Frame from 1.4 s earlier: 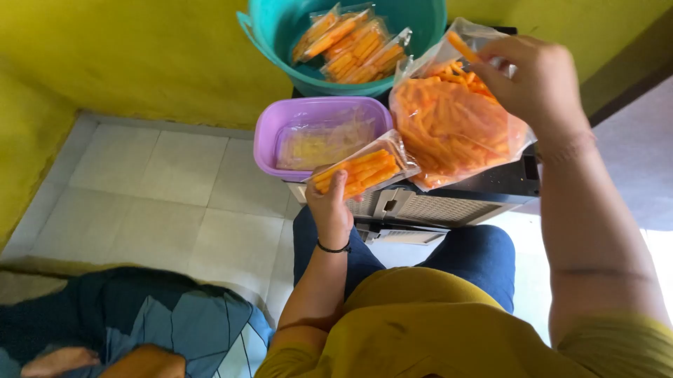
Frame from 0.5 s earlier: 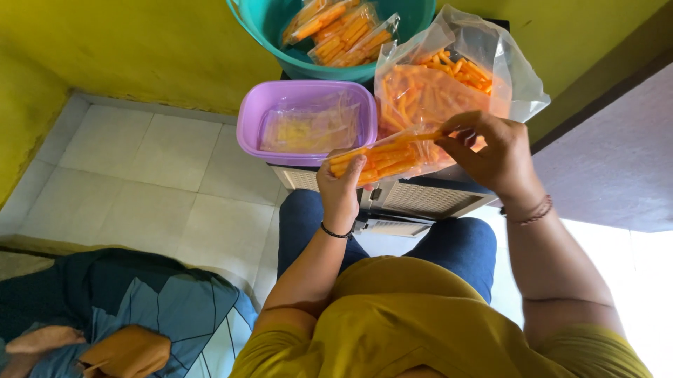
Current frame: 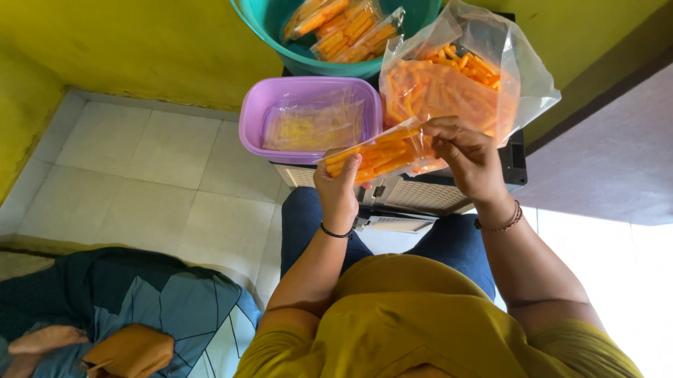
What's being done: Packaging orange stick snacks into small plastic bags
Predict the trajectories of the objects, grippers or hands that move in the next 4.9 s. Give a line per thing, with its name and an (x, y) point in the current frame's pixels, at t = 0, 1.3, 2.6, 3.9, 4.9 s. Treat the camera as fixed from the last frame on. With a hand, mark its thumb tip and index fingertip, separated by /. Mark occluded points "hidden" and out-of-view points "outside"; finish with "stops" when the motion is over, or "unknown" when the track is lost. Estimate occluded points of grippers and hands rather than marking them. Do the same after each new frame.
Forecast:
small clear bag full of orange sticks: (374, 154) (354, 151) (371, 152) (379, 152) (389, 158)
left hand: (358, 153)/(353, 148) (330, 146)/(329, 145) (354, 150)/(347, 146) (364, 152)/(357, 149) (372, 154)/(368, 151)
right hand: (435, 138)/(423, 132) (425, 112)/(421, 103) (436, 129)/(439, 121) (435, 137)/(450, 130) (489, 166)/(475, 137)

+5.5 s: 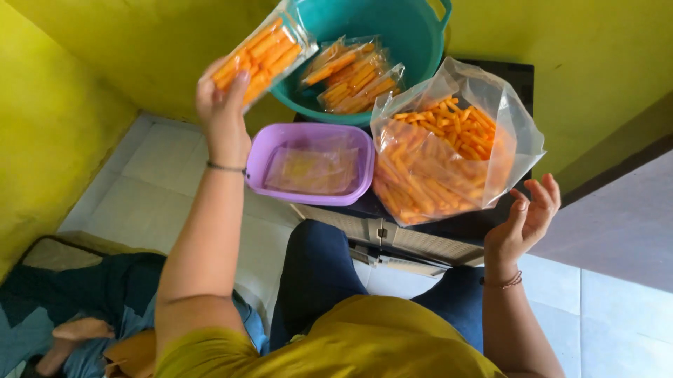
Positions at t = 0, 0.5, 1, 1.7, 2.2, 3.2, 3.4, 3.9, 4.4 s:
small clear bag full of orange sticks: (261, 57) (315, 20) (315, 46) (310, 76) stops
small clear plastic bag: hidden hidden hidden hidden hidden (317, 175) (332, 207) (360, 256) (339, 259)
left hand: (244, 73)/(229, 61) (297, 18)/(290, 7) (318, 63)/(313, 36) (311, 70)/(306, 49) (337, 187)/(327, 148) (290, 178)/(315, 167) (325, 220)/(347, 209) (356, 272)/(382, 260) (357, 280)/(377, 266)
right hand: (525, 201)/(531, 184) (515, 199)/(514, 188) (509, 196)/(508, 188) (512, 201)/(512, 186) (503, 203)/(501, 190) (518, 242)/(530, 230) (432, 288)/(447, 254) (392, 278)/(394, 270) (367, 320)/(354, 281)

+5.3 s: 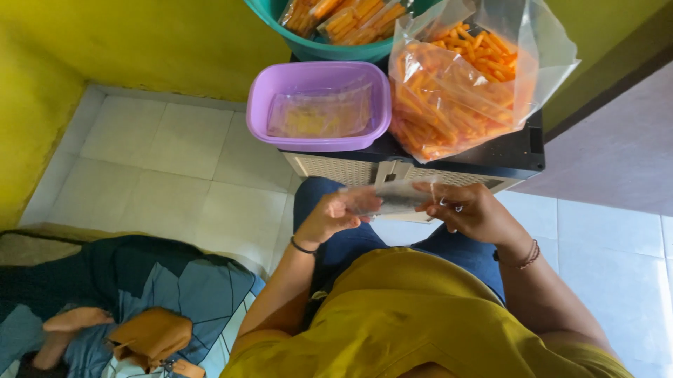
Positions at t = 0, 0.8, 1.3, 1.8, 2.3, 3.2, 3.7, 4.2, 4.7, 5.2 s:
small clear plastic bag: (387, 197) (369, 198) (373, 201) (371, 201) (369, 198) (341, 110) (372, 114) (403, 121) (408, 126) (432, 143)
orange snack stick: hidden hidden hidden hidden hidden hidden (484, 79) (450, 133) (433, 142) (418, 162)
left hand: (364, 222)/(375, 189) (352, 206)/(363, 203) (354, 209)/(365, 203) (353, 207)/(363, 202) (351, 204)/(363, 201) (316, 149)/(322, 131) (351, 147)/(361, 129) (378, 146)/(390, 128) (394, 150)/(391, 132) (421, 163)/(417, 144)
right hand: (425, 211)/(412, 193) (368, 112)/(319, 101) (347, 106)/(337, 114) (353, 118)/(340, 118) (366, 76)/(327, 60) (503, 66)/(507, 59) (509, 66)/(512, 62) (466, 123)/(477, 110) (475, 137)/(464, 132) (454, 172)/(435, 153)

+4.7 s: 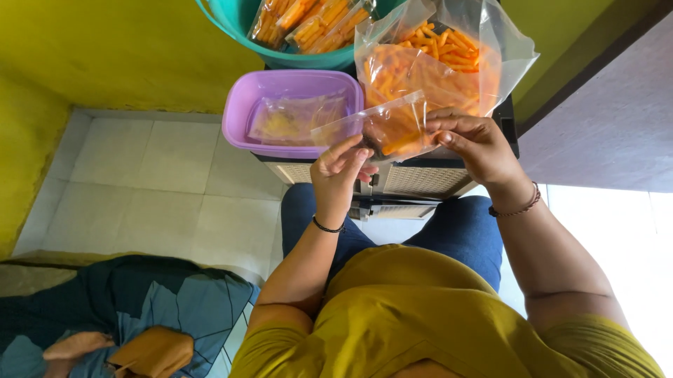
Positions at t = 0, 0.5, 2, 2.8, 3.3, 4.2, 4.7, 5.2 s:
small clear plastic bag: (373, 130) (396, 145) (333, 149) (340, 148) (349, 151) (360, 171) (365, 162) (377, 169)
orange snack stick: (400, 144) (386, 164) (330, 173) (338, 175) (341, 176) (338, 182) (348, 188) (350, 192)
orange snack stick: hidden hidden hidden (417, 114) (389, 142) (385, 164) (398, 167) (393, 173)
left hand: (363, 154)/(359, 137) (389, 165)/(384, 147) (325, 172)/(327, 161) (334, 169)/(337, 161) (345, 171)/(346, 160) (340, 180)/(346, 175) (356, 185)/(358, 176) (371, 188)/(369, 172)
right hand: (438, 136)/(428, 131) (417, 172)/(399, 154) (449, 51)/(450, 56) (439, 105)/(433, 99) (407, 140)/(407, 128) (407, 160)/(408, 163) (416, 157)/(417, 156) (415, 167)/(417, 171)

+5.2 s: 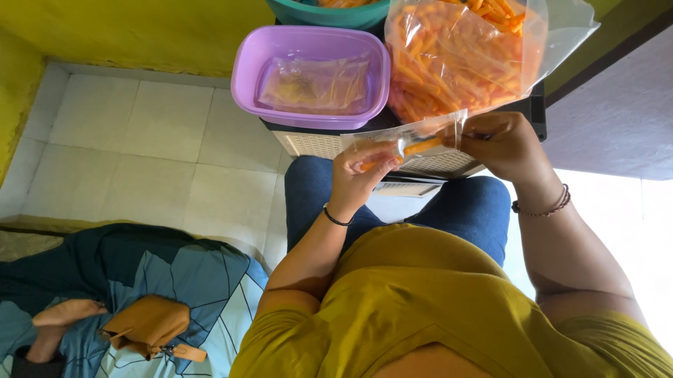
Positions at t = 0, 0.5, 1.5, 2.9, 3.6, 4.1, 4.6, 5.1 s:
small clear plastic bag: (405, 141) (402, 140) (398, 87) outside (408, 10) (354, 37) (350, 46) (362, 43)
orange snack stick: (422, 146) (406, 146) (391, 99) (394, 9) (378, 44) (337, 62) (330, 73) (342, 68)
left hand: (396, 161)/(396, 144) (392, 157)/(392, 146) (383, 98)/(387, 90) (365, 12)/(369, 6) (381, 34)/(388, 26) (334, 50)/(344, 45) (322, 62)/(336, 57) (338, 56)/(353, 54)
right hand: (447, 140)/(449, 145) (442, 137)/(447, 154) (452, 103)/(401, 85) outside (448, 37)/outside (495, 21)/outside (454, 46)/(453, 24) outside

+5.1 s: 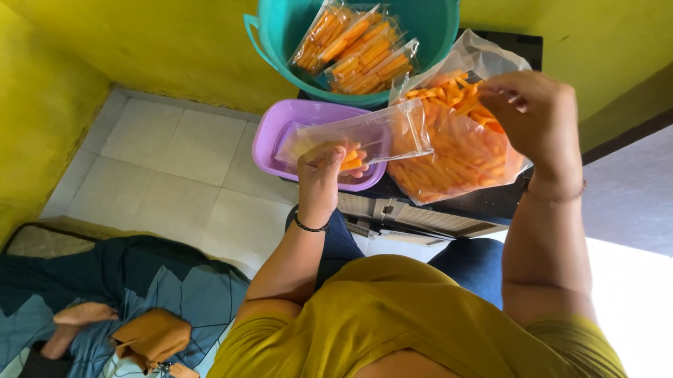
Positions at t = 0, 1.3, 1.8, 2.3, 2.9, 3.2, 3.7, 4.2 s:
small clear plastic bag: (363, 139) (423, 149) (418, 151) (415, 157) (411, 151) (413, 157) (405, 159) (355, 138)
orange snack stick: (484, 93) (439, 152) (427, 156) (411, 162) (397, 158) (387, 164) (371, 164) (339, 150)
left hand: (341, 149)/(356, 143) (420, 164)/(418, 143) (412, 165)/(411, 149) (409, 170)/(407, 152) (402, 163)/(399, 146) (405, 169)/(401, 150) (395, 165)/(391, 150) (351, 148)/(352, 141)
right hand: (482, 92)/(482, 92) (462, 147)/(467, 148) (439, 154)/(451, 156) (461, 166)/(458, 185) (457, 181)/(428, 159) (441, 191)/(416, 161) (415, 190)/(414, 148) (478, 125)/(481, 118)

